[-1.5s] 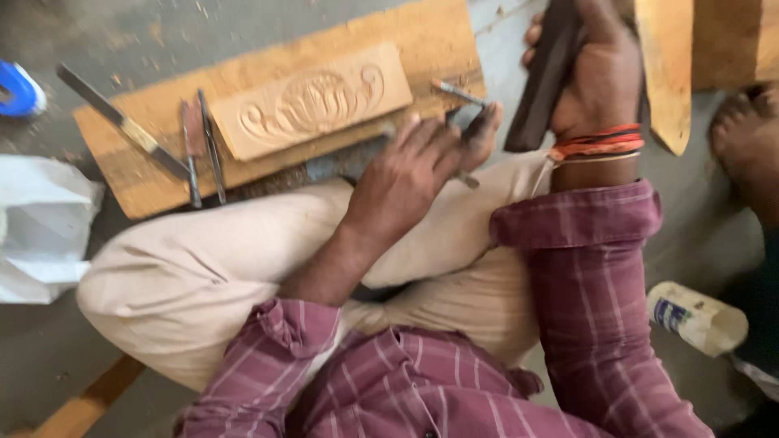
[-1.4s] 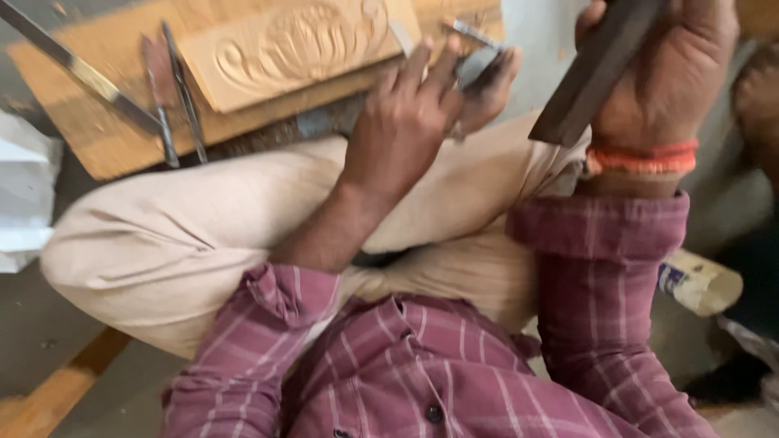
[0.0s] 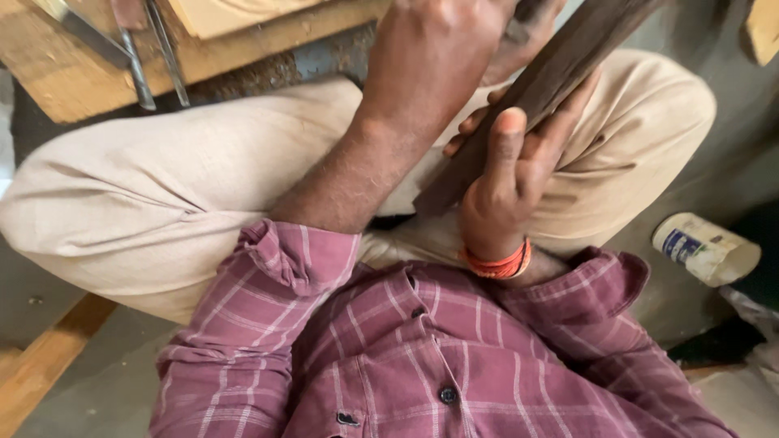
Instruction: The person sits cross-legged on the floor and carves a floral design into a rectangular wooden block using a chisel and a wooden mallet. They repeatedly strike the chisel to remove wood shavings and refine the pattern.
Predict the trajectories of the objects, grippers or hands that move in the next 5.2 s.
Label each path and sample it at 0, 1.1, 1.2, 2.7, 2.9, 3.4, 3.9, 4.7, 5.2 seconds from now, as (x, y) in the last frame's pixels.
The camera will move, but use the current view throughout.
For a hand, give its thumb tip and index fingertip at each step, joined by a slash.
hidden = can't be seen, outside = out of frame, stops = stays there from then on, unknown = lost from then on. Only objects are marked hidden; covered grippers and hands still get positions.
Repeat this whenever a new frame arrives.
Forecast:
flat steel chisel: hidden outside outside outside outside outside outside outside (335, 0)
dark wooden mallet stick: (548, 85) (589, 53) (572, 52) (586, 53) (567, 57) (577, 57) (539, 54) (529, 56) (531, 50)
right hand: (504, 116)/(584, 70) (522, 114)/(605, 66) (516, 111)/(601, 55) (526, 114)/(600, 57) (518, 116)/(595, 62) (531, 110)/(607, 61) (505, 101)/(575, 40) (474, 111)/(563, 37) (468, 112)/(568, 31)

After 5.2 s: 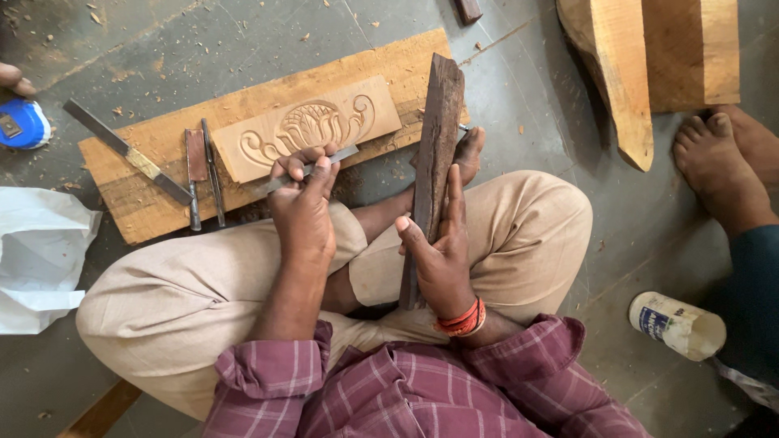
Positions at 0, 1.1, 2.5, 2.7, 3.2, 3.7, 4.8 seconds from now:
dark wooden mallet stick: (431, 180) (328, 128) (323, 126) (330, 132) (307, 155) (327, 136) (308, 136)
left hand: (324, 162)/(298, 172) (323, 154)/(312, 147) (330, 155)/(328, 161) (330, 154)/(331, 155) (323, 159)/(337, 170) (325, 161)/(320, 156) (326, 149)/(323, 149)
right hand: (400, 222)/(452, 166) (307, 158)/(255, 150) (300, 153)/(284, 142) (287, 158)/(251, 144) (317, 146)/(239, 144) (308, 151)/(251, 139) (299, 152)/(245, 138)

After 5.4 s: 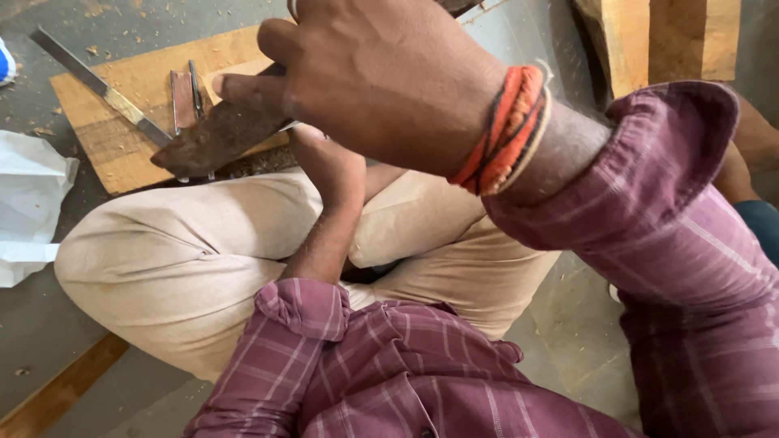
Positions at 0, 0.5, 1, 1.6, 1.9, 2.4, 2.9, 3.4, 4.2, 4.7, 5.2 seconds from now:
flat steel chisel: hidden hidden hidden hidden (328, 122) (300, 47) (361, 38) (327, 105) (351, 34) (366, 40) (376, 41)
dark wooden mallet stick: (319, 75) (329, 71) (335, 80) (338, 80) (336, 67) (536, 56) (516, 59) (509, 64) (504, 63) (518, 8) (503, 2)
left hand: (347, 105)/(324, 97) (361, 105)/(327, 87) (357, 106)/(341, 101) (352, 112)/(346, 113) (338, 111)/(333, 111) (332, 55)/(332, 48) (361, 37)/(349, 27) (351, 105)/(336, 104) (358, 43)/(348, 20) (363, 35)/(364, 46) (375, 50)/(377, 31)
right hand: (309, 109)/(266, 85) (307, 98)/(291, 87) (322, 99)/(294, 93) (323, 103)/(300, 92) (412, 91)/(381, 22) (541, 5)/(535, 14) (514, 6)/(518, 14) (503, 12)/(503, 12) (497, 11)/(496, 12) (473, 9)/(494, 7) (472, 19)/(486, 1)

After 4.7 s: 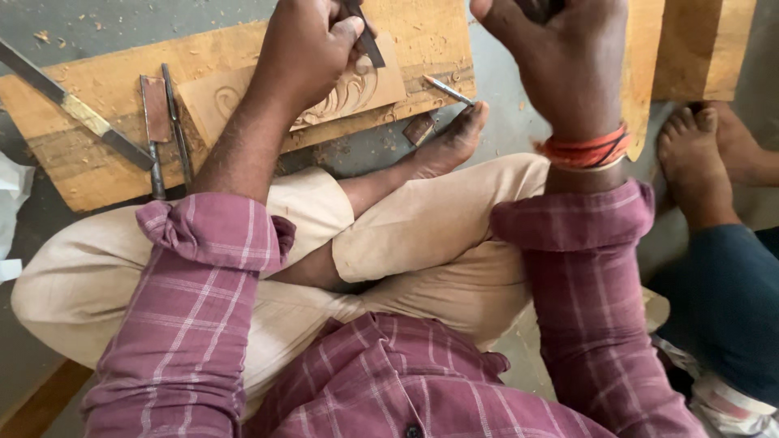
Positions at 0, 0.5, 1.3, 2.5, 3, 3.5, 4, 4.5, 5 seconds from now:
flat steel chisel: (362, 27) (373, 29) (324, 100) (356, 138) (357, 143) (360, 136) (362, 137) (362, 130) (363, 127)
dark wooden mallet stick: (538, 10) (522, 3) (551, 49) (403, 216) (396, 239) (400, 234) (403, 224) (425, 203) (447, 197)
left hand: (358, 21)/(359, 33) (371, 39)/(374, 18) (346, 96)/(331, 94) (345, 147)/(377, 144) (350, 140)/(380, 131) (351, 137)/(374, 128) (354, 135)/(375, 125) (357, 134)/(377, 116) (360, 129)/(378, 111)
right hand: (487, 7)/(510, 6) (487, 20)/outside (528, 12)/outside (433, 243)/(406, 183) (432, 240)/(402, 188) (434, 239)/(407, 189) (430, 230)/(412, 178) (454, 209)/(423, 159) (468, 199)/(434, 154)

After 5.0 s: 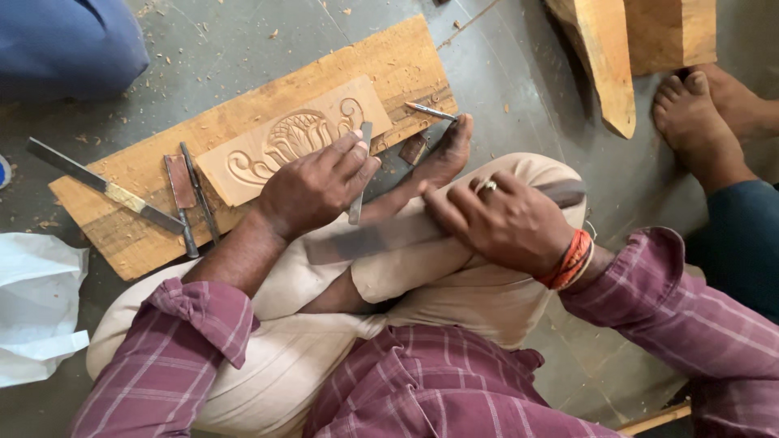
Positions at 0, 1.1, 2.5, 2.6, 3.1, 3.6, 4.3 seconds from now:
flat steel chisel: (360, 173) (362, 162) (366, 164) (366, 162) (369, 157) (372, 156) (299, 143)
dark wooden mallet stick: (443, 223) (461, 190) (448, 211) (446, 195) (461, 182) (472, 166) (480, 151)
left hand: (358, 175)/(371, 157) (358, 168)/(370, 146) (358, 167)/(372, 147) (361, 166)/(373, 147) (367, 164)/(376, 144) (370, 160)/(377, 139) (300, 126)/(305, 113)
right hand: (463, 220)/(424, 188) (464, 180)/(459, 171) (453, 190)/(451, 175) (455, 189)/(453, 173) (465, 168)/(462, 159) (469, 156)/(464, 148) (491, 120)/(497, 120)

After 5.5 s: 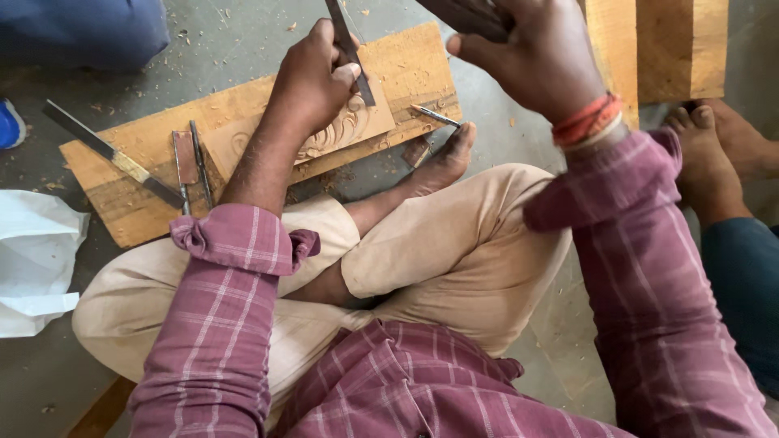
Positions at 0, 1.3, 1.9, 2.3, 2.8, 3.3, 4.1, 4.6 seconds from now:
flat steel chisel: (351, 51) (369, 63) (374, 68) (377, 72) (289, 89) (305, 176) (297, 170) (298, 169)
dark wooden mallet stick: (481, 15) (517, 25) (497, 36) (495, 45) (498, 68) (484, 74) (291, 145) (301, 145)
left hand: (352, 69)/(345, 48) (366, 71)/(359, 52) (374, 79)/(367, 58) (375, 86)/(368, 72) (313, 90)/(308, 90) (315, 167)/(298, 176) (313, 155)/(325, 157) (311, 159)/(318, 157)
right hand: (454, 50)/(473, 7) (481, 48)/(499, 32) (477, 72)/(493, 40) (480, 77)/(500, 50) (472, 79)/(485, 33) (448, 88)/(467, 59) (271, 141)/(227, 124) (295, 148)/(252, 131)

